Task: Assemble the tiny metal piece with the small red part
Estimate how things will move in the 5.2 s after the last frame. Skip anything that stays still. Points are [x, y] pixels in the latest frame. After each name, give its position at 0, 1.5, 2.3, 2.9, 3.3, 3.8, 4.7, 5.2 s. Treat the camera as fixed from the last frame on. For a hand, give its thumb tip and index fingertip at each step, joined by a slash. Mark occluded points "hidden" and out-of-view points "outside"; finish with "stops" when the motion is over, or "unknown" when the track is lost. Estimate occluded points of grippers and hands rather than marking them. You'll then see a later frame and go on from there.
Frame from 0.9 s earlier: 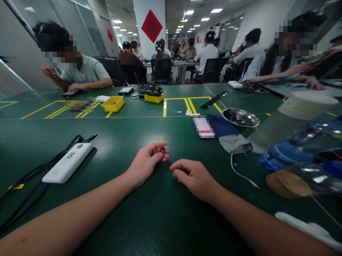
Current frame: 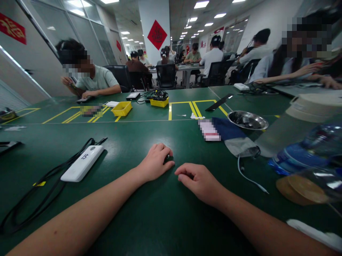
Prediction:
tiny metal piece: [168, 158] hidden [176, 159] hidden hidden hidden [175, 162] [176, 162]
left hand: [173, 162]/[172, 157] [131, 139]/[127, 136] [166, 166]/[175, 150] [177, 174]/[180, 172] [181, 174]/[184, 169] [181, 175]/[184, 175] [176, 161]/[179, 157] [176, 163]/[178, 158]
right hand: [181, 177]/[177, 178] [182, 180]/[175, 181] [190, 167]/[184, 159] [186, 169]/[184, 167] [186, 165]/[182, 164] [184, 166]/[181, 167] [185, 161]/[181, 160] [187, 160]/[183, 159]

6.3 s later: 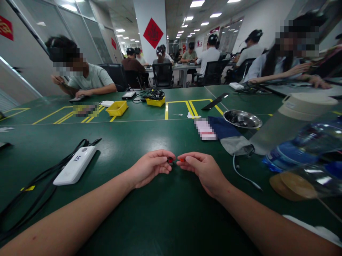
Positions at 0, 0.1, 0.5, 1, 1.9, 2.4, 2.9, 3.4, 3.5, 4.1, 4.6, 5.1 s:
left hand: [169, 160]/[174, 157] [169, 158]/[175, 157] [171, 161]/[174, 156] [173, 163]/[176, 157] [174, 166]/[176, 159] [174, 164]/[175, 158] [174, 165]/[176, 158] [175, 167]/[177, 159] stops
right hand: [185, 157]/[180, 158] [185, 158]/[180, 158] [182, 163]/[178, 160] [182, 163]/[179, 161] [181, 164]/[178, 161] [184, 159]/[179, 160] [183, 162]/[179, 161] stops

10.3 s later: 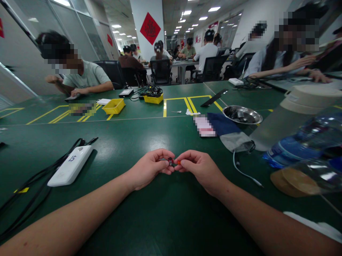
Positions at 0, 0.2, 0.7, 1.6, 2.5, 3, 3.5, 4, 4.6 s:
right hand: [180, 162]/[177, 162] [179, 162]/[178, 162] [179, 162]/[177, 162] [181, 160]/[179, 160] [179, 163]/[178, 162] [178, 165]/[178, 163] [186, 151]/[180, 159] [182, 155]/[179, 160] [181, 159]/[178, 158]

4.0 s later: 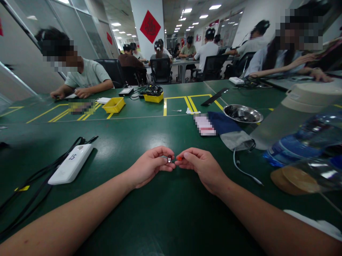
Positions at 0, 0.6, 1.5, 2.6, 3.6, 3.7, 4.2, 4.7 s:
right hand: [183, 154]/[179, 158] [182, 157]/[178, 156] [180, 160]/[176, 158] [178, 163]/[177, 160] [179, 162]/[177, 160] [179, 162]/[178, 160] [179, 161]/[179, 159] [181, 159]/[178, 158]

